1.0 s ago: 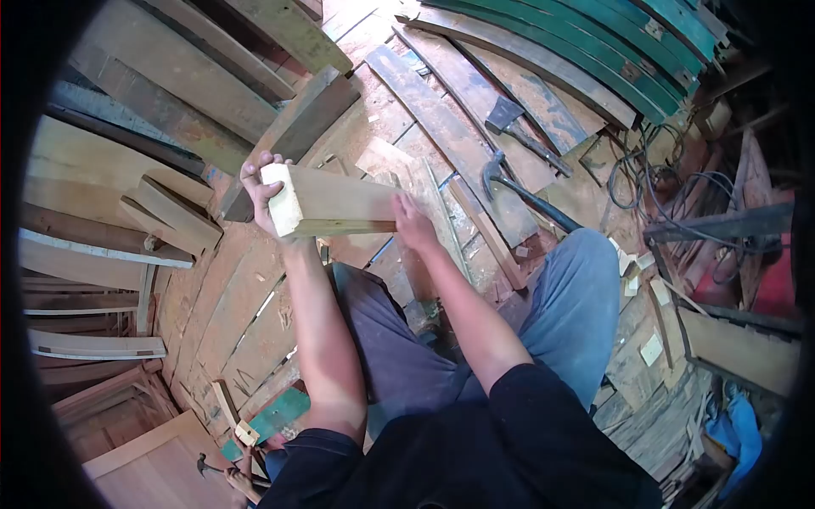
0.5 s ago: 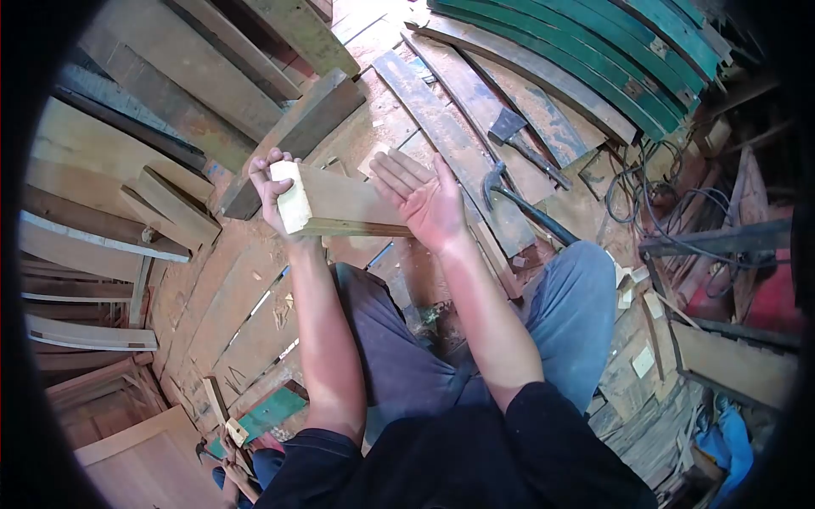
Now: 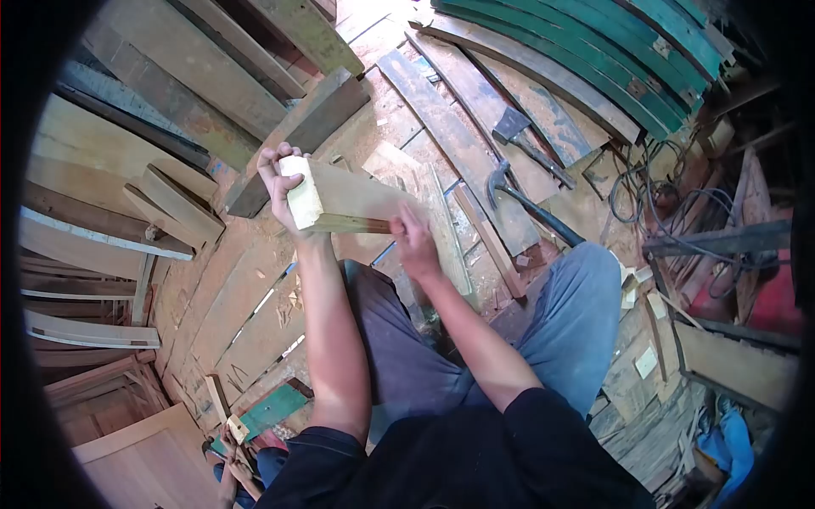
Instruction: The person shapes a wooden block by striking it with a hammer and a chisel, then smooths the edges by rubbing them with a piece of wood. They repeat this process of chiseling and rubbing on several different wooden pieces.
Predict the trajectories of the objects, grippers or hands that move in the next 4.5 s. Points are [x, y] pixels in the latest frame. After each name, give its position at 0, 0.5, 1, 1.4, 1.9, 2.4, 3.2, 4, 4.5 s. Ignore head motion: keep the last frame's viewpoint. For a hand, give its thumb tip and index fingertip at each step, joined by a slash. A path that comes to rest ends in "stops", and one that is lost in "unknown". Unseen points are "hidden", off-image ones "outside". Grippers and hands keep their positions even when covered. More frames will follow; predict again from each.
pale wooden block: [346, 201] [345, 203] [346, 197] [346, 199] [362, 170] [381, 168] [596, 225] [568, 212] [543, 183]
left hand: [297, 178]/[274, 151] [294, 182]/[272, 152] [299, 176]/[277, 148] [301, 176]/[283, 147] [292, 155]/[319, 137] [331, 193]/[351, 162] [522, 265]/[499, 188] [545, 269]/[503, 200] [509, 220]/[505, 165]
right hand: [391, 222]/[405, 202] [381, 219]/[390, 197] [359, 233]/[369, 188] [392, 231]/[392, 194] [409, 198]/[412, 168] [431, 193]/[432, 164] [624, 187]/[620, 166] [565, 176]/[549, 172] [530, 176]/[514, 168]

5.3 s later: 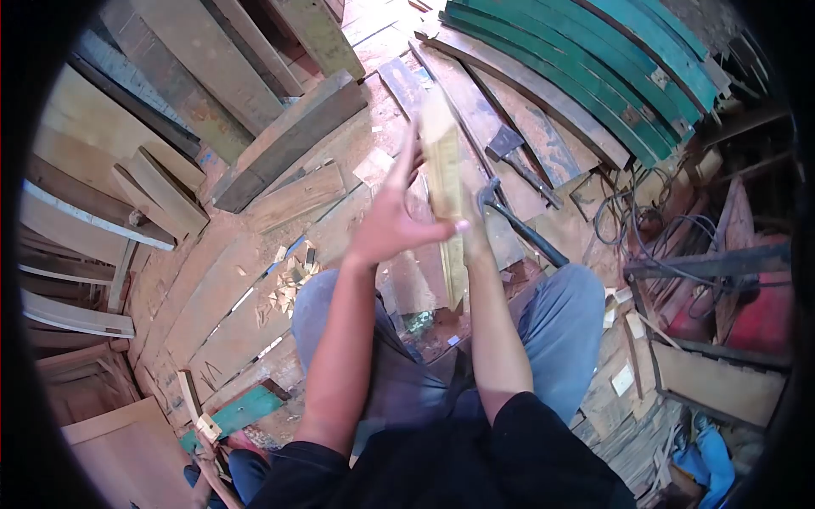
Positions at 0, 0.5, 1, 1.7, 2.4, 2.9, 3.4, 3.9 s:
pale wooden block: [444, 191] [366, 177] [361, 181] [356, 190] [334, 190] [335, 188] [344, 190] [363, 175]
narrow wooden sanding stick: [468, 238] [468, 238] [468, 238] [468, 238] [462, 246] [424, 258] stops
left hand: [461, 226]/[418, 122] [379, 157]/[288, 130] [364, 152]/[279, 133] [349, 150]/[290, 148] [278, 142]/[272, 167] [289, 142]/[283, 166] [275, 157]/[287, 167] [314, 147]/[318, 152]
right hand: [456, 176]/[428, 178] [460, 198]/[455, 198] [465, 253]/[477, 241] [476, 265]/[485, 254] [465, 254]/[477, 233] [422, 248]/[423, 229] [415, 251]/[423, 223] [413, 250]/[428, 217]

